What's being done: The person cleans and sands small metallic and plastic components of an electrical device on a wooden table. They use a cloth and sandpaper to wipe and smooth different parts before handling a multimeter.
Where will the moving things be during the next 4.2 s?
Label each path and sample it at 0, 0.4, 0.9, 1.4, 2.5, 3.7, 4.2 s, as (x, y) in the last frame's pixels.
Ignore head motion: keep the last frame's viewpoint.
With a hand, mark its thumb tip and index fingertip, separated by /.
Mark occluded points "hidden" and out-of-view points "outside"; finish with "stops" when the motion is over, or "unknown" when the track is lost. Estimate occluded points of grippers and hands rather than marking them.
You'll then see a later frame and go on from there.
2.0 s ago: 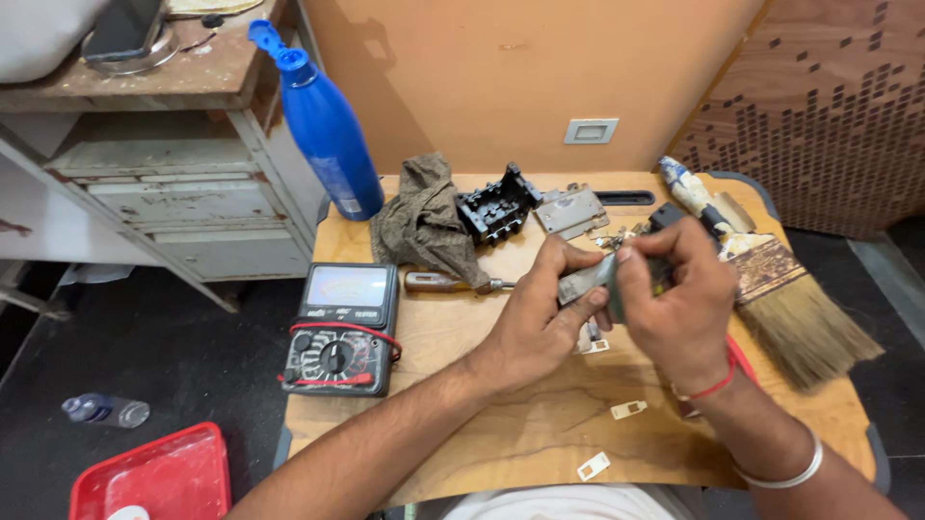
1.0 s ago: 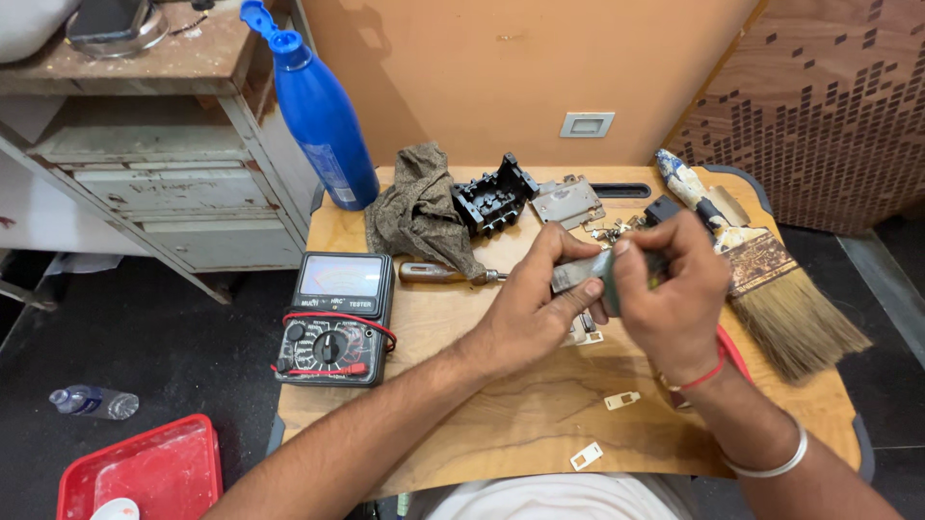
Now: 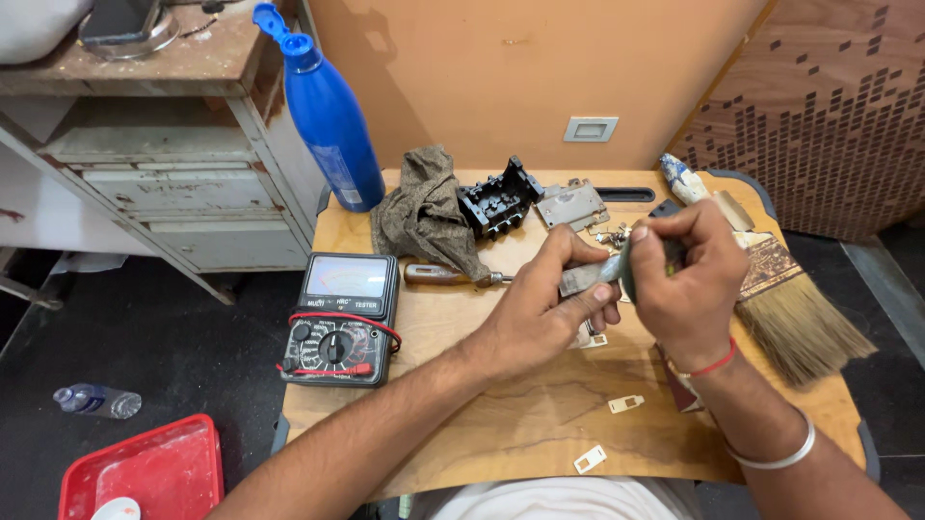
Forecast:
green sandpaper piece: (627, 269) (617, 279) (612, 284) (616, 280) (610, 279) (620, 268) (619, 275)

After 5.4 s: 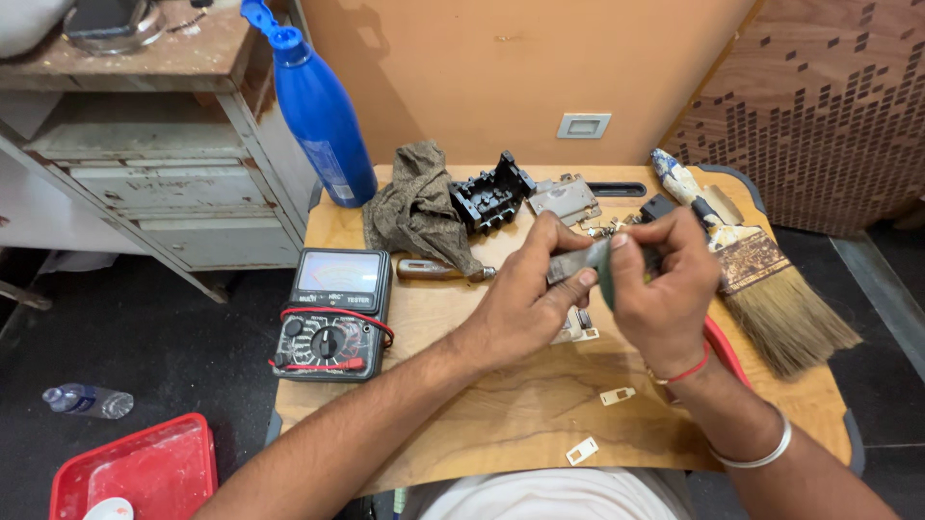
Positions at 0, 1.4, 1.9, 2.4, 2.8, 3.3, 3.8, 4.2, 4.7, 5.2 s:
green sandpaper piece: (606, 273) (608, 276) (604, 279) (605, 275) (619, 257) (625, 254) (609, 279) (624, 265) stops

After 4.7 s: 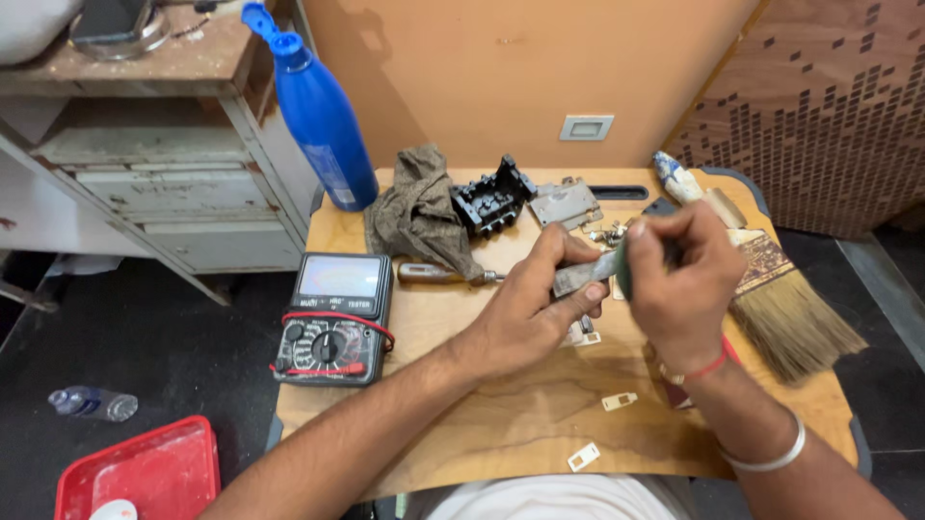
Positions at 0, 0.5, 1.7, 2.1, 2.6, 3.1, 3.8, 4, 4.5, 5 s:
small grey rectangular metal component: (587, 273) (586, 275) (577, 246) (550, 219) (578, 254) (562, 239) (529, 242) (509, 236) (534, 233) (555, 236)
green sandpaper piece: (624, 266) (622, 266) (654, 243) (630, 228) (637, 314) (611, 335) (612, 230) (558, 224) (573, 235) (578, 235)
left hand: (598, 284)/(587, 258) (597, 283)/(587, 260) (598, 259)/(589, 220) (571, 236)/(572, 193) (599, 286)/(604, 224) (512, 184)/(563, 211) (488, 189)/(501, 204) (489, 203)/(477, 197) (528, 225)/(504, 198) (542, 228)/(519, 214)
right hand: (629, 231)/(642, 243) (633, 228)/(644, 242) (681, 215)/(674, 188) (663, 242)/(670, 243) (640, 240)/(626, 257) (598, 257)/(586, 277) (621, 243)/(663, 243) (554, 239)/(608, 197) (579, 215)/(576, 211) (601, 183)/(592, 214)

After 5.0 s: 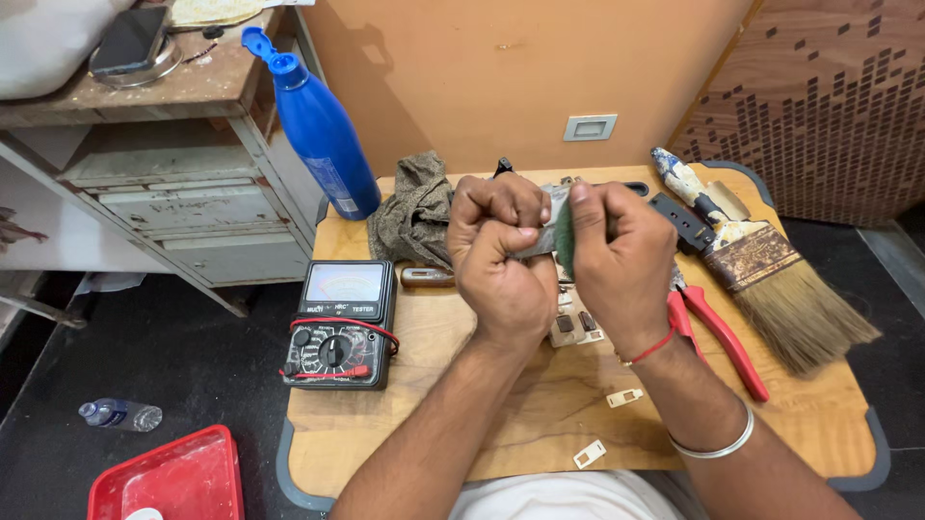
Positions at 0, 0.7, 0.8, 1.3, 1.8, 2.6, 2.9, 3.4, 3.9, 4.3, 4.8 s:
small grey rectangular metal component: (538, 241) (548, 236) (546, 242) (534, 237) (528, 246) (536, 253) (520, 256) (518, 261) (514, 257) (517, 258) (524, 264)
green sandpaper piece: (565, 238) (580, 234) (577, 253) (568, 268) (566, 272) (572, 262) (546, 286) (547, 285) (545, 287) (553, 278) (561, 278)
left hand: (525, 234)/(502, 221) (532, 232)/(510, 220) (535, 231)/(513, 220) (521, 225)/(500, 215) (516, 231)/(497, 222) (519, 240)/(502, 227) (511, 246)/(493, 233) (501, 245)/(489, 233) (486, 237)/(475, 222) (494, 241)/(482, 227) (497, 246)/(488, 230)
right hand: (584, 186)/(579, 217) (600, 199)/(595, 193) (599, 198)/(595, 192) (580, 222)/(582, 226) (579, 231)/(591, 237) (580, 231)/(592, 242) (572, 231)/(584, 242) (564, 229)/(578, 236) (557, 244)/(570, 253) (565, 239)/(581, 249) (567, 239)/(581, 235)

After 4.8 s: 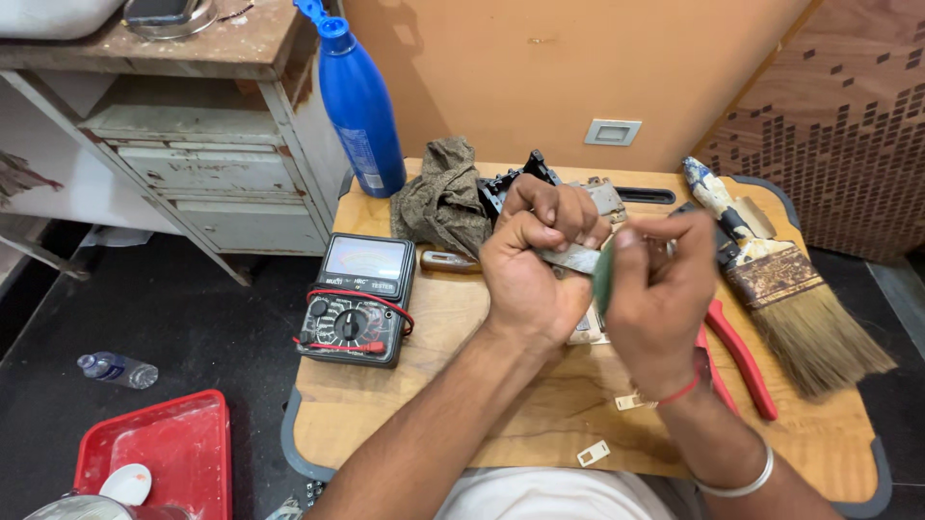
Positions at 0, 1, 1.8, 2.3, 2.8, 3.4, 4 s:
green sandpaper piece: (603, 276) (614, 279) (577, 297) (584, 300) (590, 285) (571, 283) (602, 250)
left hand: (546, 236)/(537, 220) (560, 247)/(551, 227) (579, 253)/(565, 229) (587, 254)/(569, 231) (561, 211)/(560, 221) (568, 242)/(540, 203) (578, 243)/(548, 207)
right hand: (614, 237)/(629, 235) (623, 237)/(641, 238) (616, 234)/(637, 228) (614, 236)/(639, 229) (612, 237)/(636, 229) (603, 232)/(628, 223) (622, 221)/(645, 220)

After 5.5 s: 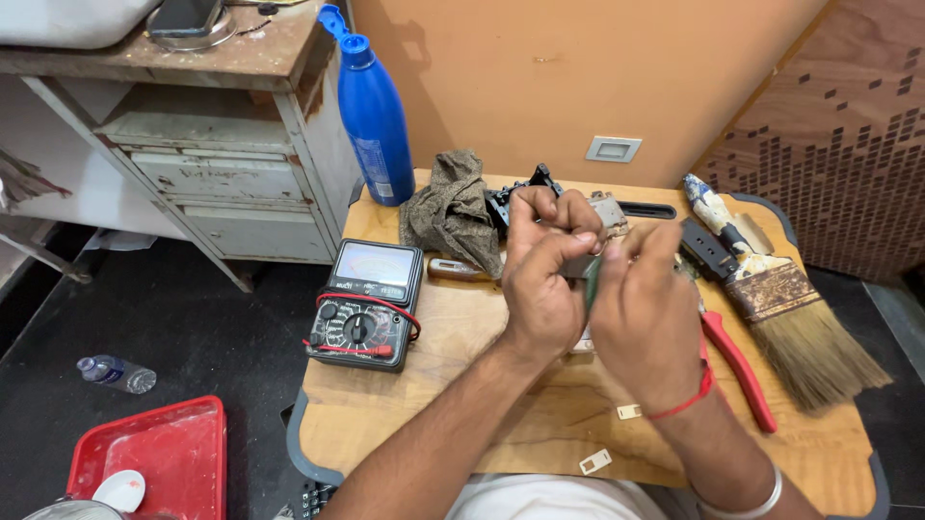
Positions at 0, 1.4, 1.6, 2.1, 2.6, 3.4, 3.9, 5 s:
small grey rectangular metal component: (580, 267) (590, 258) (600, 256) (648, 234) (625, 239) (642, 273) (675, 271) (668, 311)
green sandpaper piece: (593, 285) (664, 303) (663, 292) (693, 308) (673, 319) (666, 273) (707, 275) (684, 300)
left hand: (579, 239)/(552, 216) (492, 193)/(560, 207) (489, 188)/(574, 191) (656, 233)/(638, 193) (599, 228)/(636, 233) (638, 278)/(657, 247) (682, 318)/(670, 244) (671, 345)/(664, 298)
right hand: (612, 247)/(633, 245) (640, 256)/(644, 240) (624, 293)/(635, 273) (692, 257)/(661, 282) (662, 279)/(664, 277) (682, 238)/(683, 235) (723, 246)/(721, 236) (722, 260)/(707, 261)

